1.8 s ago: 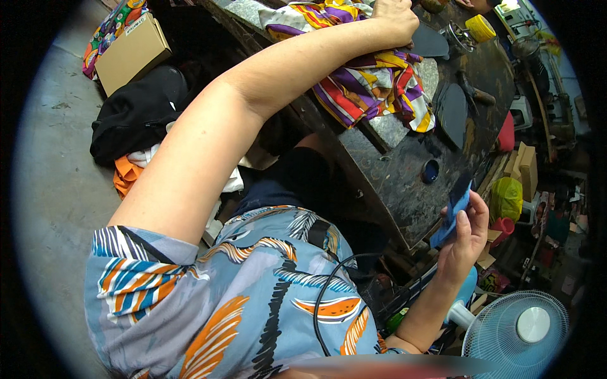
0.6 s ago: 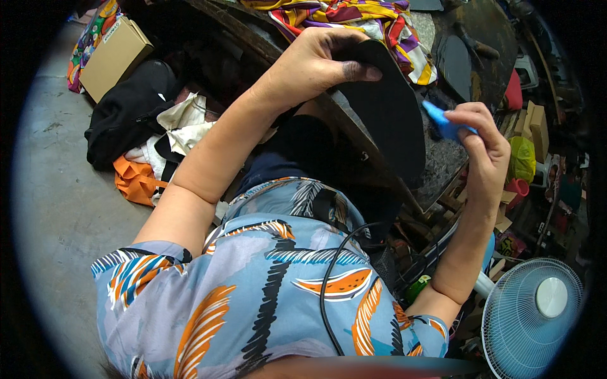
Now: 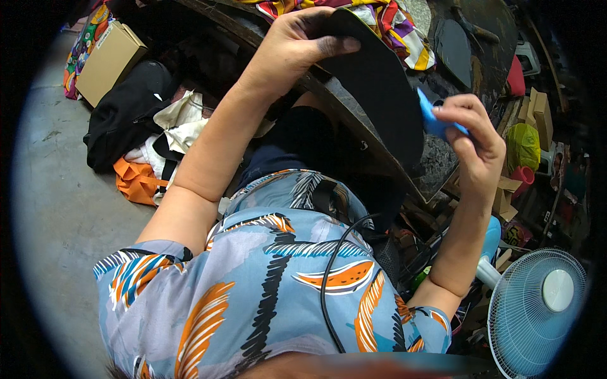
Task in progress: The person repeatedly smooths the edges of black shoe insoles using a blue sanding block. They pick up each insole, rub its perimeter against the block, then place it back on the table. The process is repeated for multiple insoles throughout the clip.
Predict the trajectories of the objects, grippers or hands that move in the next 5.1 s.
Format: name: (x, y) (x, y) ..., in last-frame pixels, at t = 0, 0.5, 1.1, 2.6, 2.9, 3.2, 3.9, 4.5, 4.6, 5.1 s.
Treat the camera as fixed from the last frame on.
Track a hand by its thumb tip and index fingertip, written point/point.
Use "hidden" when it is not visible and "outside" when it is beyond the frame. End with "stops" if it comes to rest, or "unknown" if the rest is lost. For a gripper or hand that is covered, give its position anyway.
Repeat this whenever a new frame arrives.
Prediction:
blue sponge pad with black tip: (436, 118) (440, 129) (453, 103) (469, 61) (451, 86) (458, 89) (458, 121) (408, 98) (424, 109) (457, 62)
black insole with yellow underside: (377, 87) (369, 67) (375, 34) (383, 70) (378, 73) (375, 81) (368, 89) (383, 124) (377, 115) (325, 7)
left hand: (351, 48)/(357, 30) (329, 28)/(331, 14) (333, 39)/(345, 46) (350, 68)/(347, 59) (343, 69)/(334, 56) (333, 74)/(320, 55) (326, 81)/(315, 56) (349, 109)/(355, 79) (342, 99)/(343, 68) (300, 31)/(324, 16)
right hand: (454, 138)/(439, 115) (451, 147)/(441, 124) (455, 112)/(461, 89) (466, 74)/(474, 52) (449, 99)/(458, 77) (459, 102)/(464, 78) (466, 138)/(463, 116) (438, 104)/(421, 92) (447, 115)/(428, 103) (465, 56)/(462, 36)

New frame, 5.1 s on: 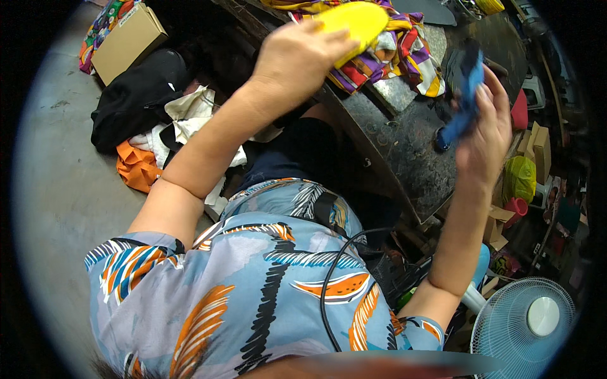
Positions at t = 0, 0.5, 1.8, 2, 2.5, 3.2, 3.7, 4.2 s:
blue sponge pad with black tip: (468, 95) (429, 62) (425, 161) (449, 155) (449, 143) (438, 161) (439, 158) (438, 135)
black insole with yellow underside: (353, 27) (351, 22) (369, 88) (366, 86) (363, 93) (381, 93) (374, 84) (387, 99)
left hand: (326, 46)/(351, 35) (288, 24)/(302, 10) (365, 91)/(366, 74) (357, 87)/(356, 70) (353, 93)/(355, 75) (360, 89)/(369, 72) (361, 79)/(366, 67) (373, 94)/(379, 81)
right hand: (476, 89)/(475, 71) (441, 45)/(440, 32) (440, 168)/(428, 151) (463, 171)/(456, 151) (463, 154)/(461, 145) (451, 167)/(441, 149) (452, 171)/(445, 151) (443, 151)/(442, 131)

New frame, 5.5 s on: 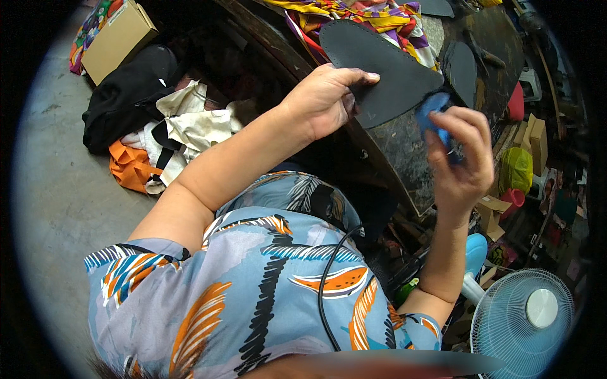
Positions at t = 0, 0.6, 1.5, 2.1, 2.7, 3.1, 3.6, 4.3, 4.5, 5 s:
blue sponge pad with black tip: (433, 118) (404, 125) (456, 101) (423, 59) (419, 87) (413, 93) (431, 117) (401, 115) (422, 111) (438, 103)
black insole with yellow underside: (384, 74) (386, 60) (386, 76) (390, 88) (357, 51) (360, 82) (366, 78) (373, 83) (372, 84) (375, 98)
left hand: (372, 73)/(374, 68) (376, 65)/(379, 60) (376, 78)/(378, 70) (357, 82)/(375, 65) (330, 39)/(323, 20) (354, 66)/(354, 39) (356, 59)/(356, 57) (363, 67)/(368, 67) (363, 69)/(370, 68) (368, 78)/(371, 74)
right hand: (430, 135)/(436, 117) (406, 138)/(409, 124) (452, 103)/(463, 88) (433, 43)/(433, 36) (426, 71)/(446, 50) (424, 85)/(441, 56) (440, 119)/(439, 94) (407, 127)/(407, 109) (420, 127)/(423, 109) (440, 120)/(445, 98)

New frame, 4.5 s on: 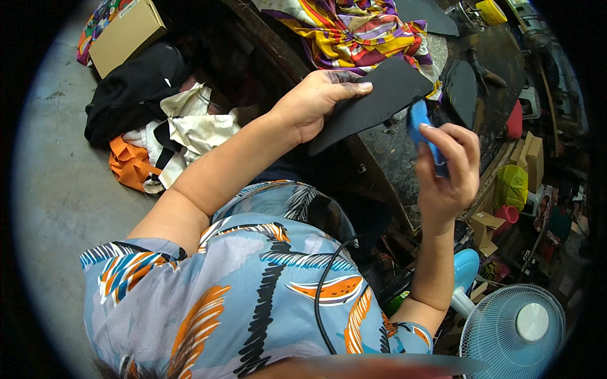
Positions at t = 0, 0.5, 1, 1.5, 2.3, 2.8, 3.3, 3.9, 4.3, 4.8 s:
blue sponge pad with black tip: (422, 130) (438, 122) (437, 121) (434, 147) (417, 137) (447, 64) (413, 56) (415, 51) (414, 51) (477, 67)
black insole with yellow underside: (375, 99) (377, 114) (381, 148) (382, 149) (378, 156) (360, 78) outside hidden hidden hidden
purple, yellow and white patterned cloth: (353, 36) (353, 36) (353, 36) (353, 36) (353, 36) (353, 36) (353, 36) (353, 36) (353, 36) (367, 49)
left hand: (367, 85)/(374, 84) (371, 95)/(374, 90) (381, 130)/(383, 111) (369, 131)/(377, 110) (359, 135)/(403, 94) (355, 64)/(350, 42) (323, 9)/outside unknown
right hand: (419, 145)/(423, 128) (438, 138)/(445, 118) (440, 135)/(442, 118) (441, 146)/(436, 133) (434, 134)/(426, 134) (455, 46)/(444, 39) (422, 35)/(415, 29) (427, 35)/(420, 28) (427, 36)/(421, 30) (489, 60)/(483, 49)

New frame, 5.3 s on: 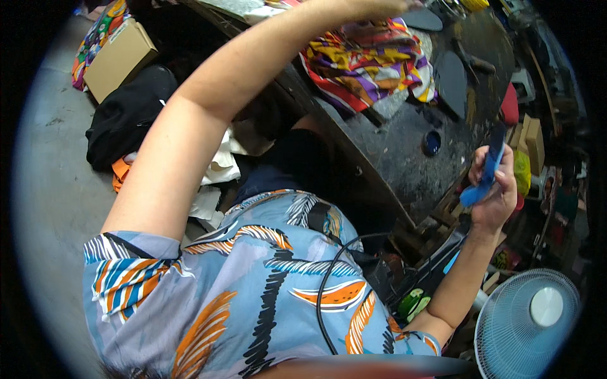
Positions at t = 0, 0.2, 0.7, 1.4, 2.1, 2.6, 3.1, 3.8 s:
blue sponge pad with black tip: (489, 168) (458, 155) (452, 151) (482, 154) (435, 155) (429, 162) (430, 175) (440, 189)
black insole with stitched edge: (419, 18) (420, 28) (420, 59) (415, 118) (387, 154) (385, 152) (379, 142) (375, 119)
left hand: (418, 7)/outside (385, 5)/outside outside (401, 90)/(408, 66) (369, 133)/(381, 108) (364, 129)/(376, 105) (354, 110)/(363, 86) (348, 94)/(350, 71)
right hand: (499, 167)/(492, 148) (465, 170)/(469, 156) (463, 163)/(463, 154) (483, 163)/(487, 147) (452, 167)/(443, 152) (444, 177)/(437, 162) (445, 193)/(440, 177) (445, 203)/(448, 186)

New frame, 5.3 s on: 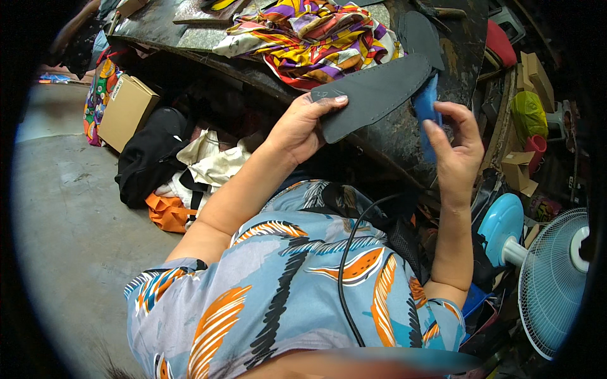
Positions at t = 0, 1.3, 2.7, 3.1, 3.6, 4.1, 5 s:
blue sponge pad with black tip: (428, 114) (412, 121) (414, 101) (422, 87) (422, 80) (390, 106) (396, 103)
black insole with stitched edge: (372, 97) (373, 72) (364, 84) (374, 115) (332, 68) (329, 66) (323, 46)
left hand: (344, 98)/(350, 90) (354, 98)/(361, 92) (369, 125)/(365, 98) (366, 152)/(368, 107) (333, 88)/(327, 67) (332, 82)/(332, 69) (326, 52)/(340, 54)
right hand: (428, 126)/(435, 109) (422, 136)/(418, 119) (424, 98)/(431, 88) (432, 77)/(446, 65) (425, 70)/(436, 51) (398, 108)/(394, 90) (399, 120)/(397, 100)

